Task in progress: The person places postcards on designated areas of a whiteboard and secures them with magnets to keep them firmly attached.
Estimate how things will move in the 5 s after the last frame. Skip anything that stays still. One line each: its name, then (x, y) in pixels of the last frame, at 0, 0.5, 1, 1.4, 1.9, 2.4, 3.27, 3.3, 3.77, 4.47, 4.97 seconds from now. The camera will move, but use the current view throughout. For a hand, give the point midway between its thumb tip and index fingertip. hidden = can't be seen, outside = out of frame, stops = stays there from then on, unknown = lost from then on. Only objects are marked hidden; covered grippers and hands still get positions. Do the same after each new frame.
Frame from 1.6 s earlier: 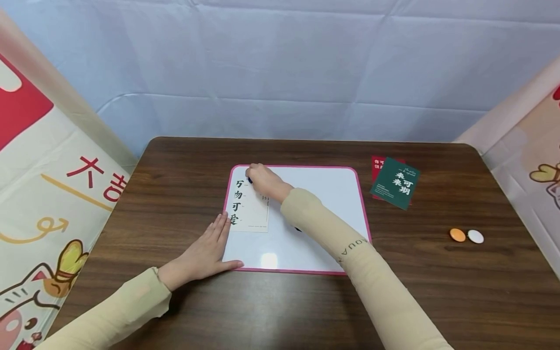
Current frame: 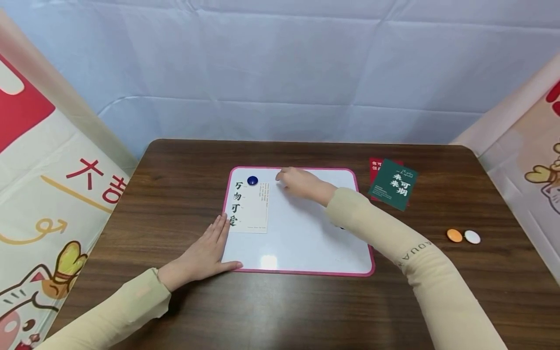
right hand: (287, 184) (301, 185) (315, 184) (327, 182) (341, 178) (358, 174) (386, 168) (387, 168) (400, 170) (405, 183) (405, 182)

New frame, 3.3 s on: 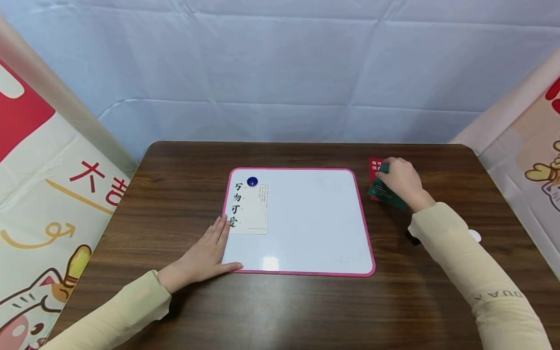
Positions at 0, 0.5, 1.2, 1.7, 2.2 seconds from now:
right hand: (386, 168) (399, 169) (404, 182) (405, 182) unknown

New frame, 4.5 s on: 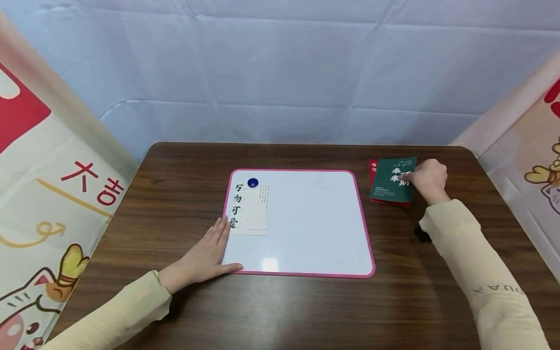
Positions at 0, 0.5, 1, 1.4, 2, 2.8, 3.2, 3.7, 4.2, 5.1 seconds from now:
dark green postcard: (393, 180) (390, 176) (384, 175) (376, 173) (359, 175) (343, 178) (331, 182) (319, 188) (307, 196) (298, 206)
right hand: (413, 179) (407, 170) (400, 166) (392, 164) (373, 165) (357, 168) (347, 172) (336, 179) (325, 187) (315, 198)

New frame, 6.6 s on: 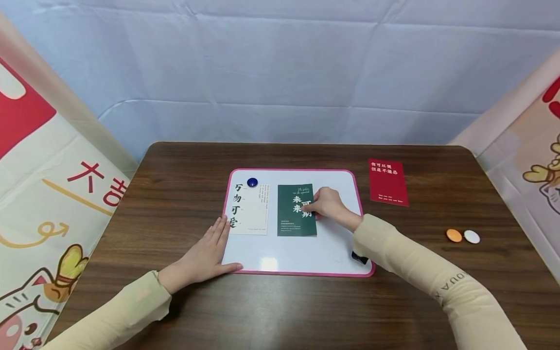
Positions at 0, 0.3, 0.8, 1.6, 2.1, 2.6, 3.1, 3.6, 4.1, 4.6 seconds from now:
right hand: (315, 207) (315, 211) (315, 212) (319, 205) (332, 202) (350, 202) (368, 201) (386, 201) (402, 203) (422, 208)

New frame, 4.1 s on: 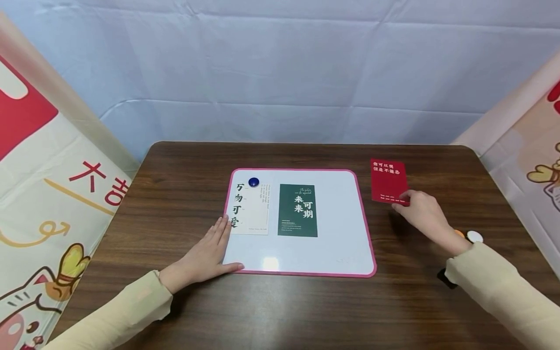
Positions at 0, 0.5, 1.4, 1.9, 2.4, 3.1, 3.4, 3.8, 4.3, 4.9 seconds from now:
orange round magnet: (459, 234) hidden hidden hidden (453, 232) (438, 225) (430, 223) (417, 217) (408, 212) (393, 204)
right hand: (404, 203) (424, 208) (452, 222) (458, 228) (457, 231) (441, 225) (433, 223) (421, 216) (412, 212) (397, 205)

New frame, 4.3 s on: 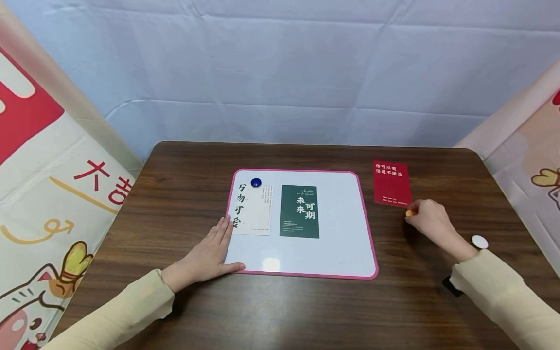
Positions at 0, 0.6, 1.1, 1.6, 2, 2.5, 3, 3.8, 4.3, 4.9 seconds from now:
orange round magnet: (410, 214) (396, 206) (385, 200) (373, 194) (362, 190) (350, 188) (337, 186) (320, 184) (312, 184) (303, 184)
right hand: (414, 214) (400, 207) (389, 200) (376, 195) (365, 192) (353, 190) (340, 189) (322, 186) (315, 186) (306, 186)

